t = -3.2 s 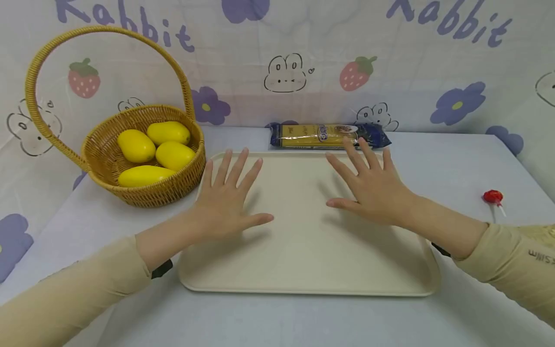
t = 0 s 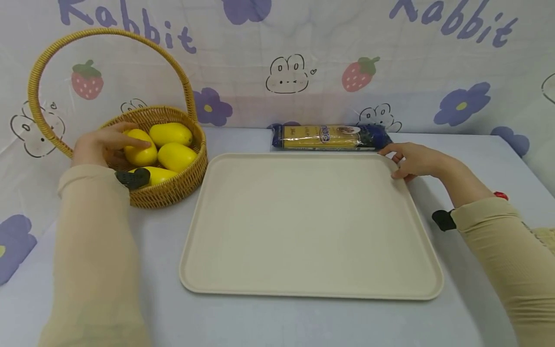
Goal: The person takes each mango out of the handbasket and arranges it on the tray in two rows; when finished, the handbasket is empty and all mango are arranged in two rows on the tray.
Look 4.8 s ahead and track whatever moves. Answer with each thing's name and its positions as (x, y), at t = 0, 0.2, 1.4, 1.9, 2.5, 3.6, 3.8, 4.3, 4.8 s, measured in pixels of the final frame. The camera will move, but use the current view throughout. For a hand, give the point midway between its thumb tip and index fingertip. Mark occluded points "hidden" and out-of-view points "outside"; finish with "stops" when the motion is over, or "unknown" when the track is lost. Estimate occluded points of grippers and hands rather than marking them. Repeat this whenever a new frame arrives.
yellow mango: (140, 147) (141, 147) (170, 120) (209, 125) (270, 121) (331, 152) (332, 157) (327, 167) (331, 173)
left hand: (161, 137) (162, 138) (198, 117) (234, 119) (283, 112) (334, 142) (335, 147) (331, 155) (334, 161)

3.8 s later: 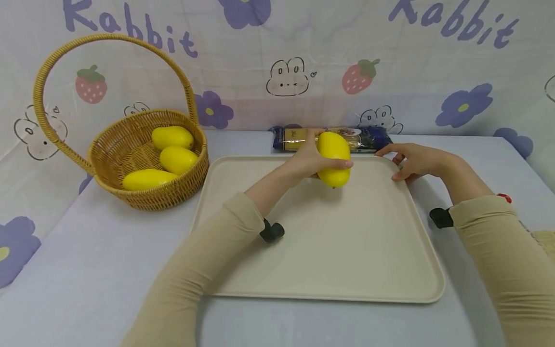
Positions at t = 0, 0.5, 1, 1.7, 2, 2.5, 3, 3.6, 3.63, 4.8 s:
yellow mango: (333, 159) (328, 169) (332, 175) (331, 175) stops
left hand: (336, 149) (331, 157) (335, 163) (334, 163) (333, 165) (326, 161) (325, 151) (291, 113) (288, 110) (172, 90)

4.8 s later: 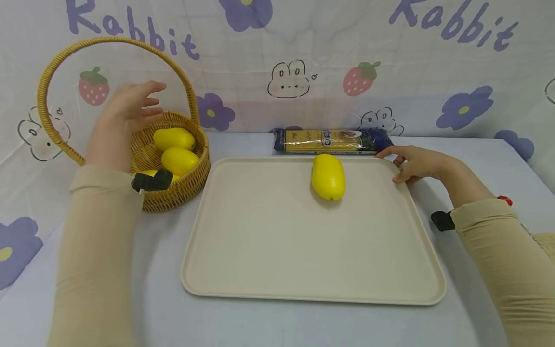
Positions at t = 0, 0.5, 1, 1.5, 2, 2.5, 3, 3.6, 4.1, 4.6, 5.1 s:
yellow mango: (174, 139) (174, 139) (174, 139) (174, 139) (176, 140) (176, 139) (172, 133) (184, 113) (222, 115) (255, 127) (266, 142)
left hand: (174, 91) (170, 103) (174, 116) (189, 130) (190, 135) (191, 138) (189, 127) (198, 111) (230, 110) (259, 120) (270, 136)

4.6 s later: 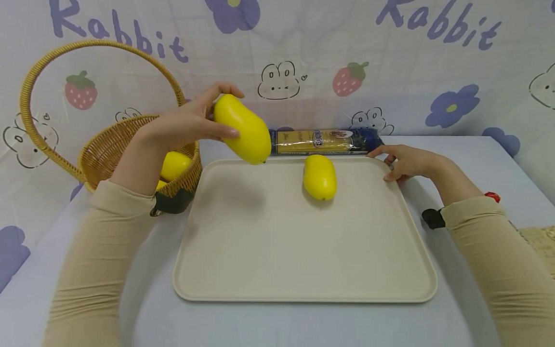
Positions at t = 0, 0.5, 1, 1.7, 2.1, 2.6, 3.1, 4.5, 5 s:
yellow mango: (243, 129) (256, 144) (278, 165) (282, 170) stops
left hand: (249, 122) (261, 138) (280, 153) (286, 155) (287, 158) (283, 161) (282, 159) (266, 139) (238, 121)

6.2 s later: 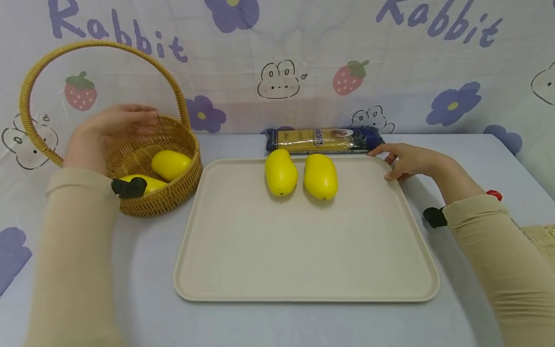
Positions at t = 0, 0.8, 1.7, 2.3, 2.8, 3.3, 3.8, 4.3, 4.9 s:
yellow mango: (172, 165) (172, 165) (171, 166) (171, 168) (173, 133) (217, 113) (271, 145) (304, 174) (320, 222)
left hand: (176, 119) (189, 152) (190, 167) (187, 171) (190, 142) (229, 123) (275, 149) (302, 171) (316, 209)

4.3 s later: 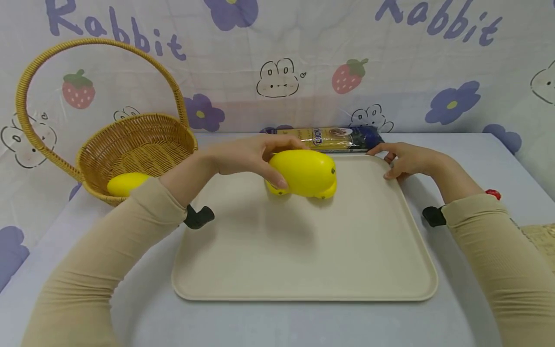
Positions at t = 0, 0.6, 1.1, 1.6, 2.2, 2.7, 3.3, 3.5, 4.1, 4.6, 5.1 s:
yellow mango: (303, 173) (319, 221) (325, 234) (323, 242) (327, 246) (329, 243) (331, 240) stops
left hand: (301, 169) (315, 208) (324, 216) (327, 223) (329, 223) (333, 219) (332, 218) (329, 214) (299, 186) (257, 162) (206, 137)

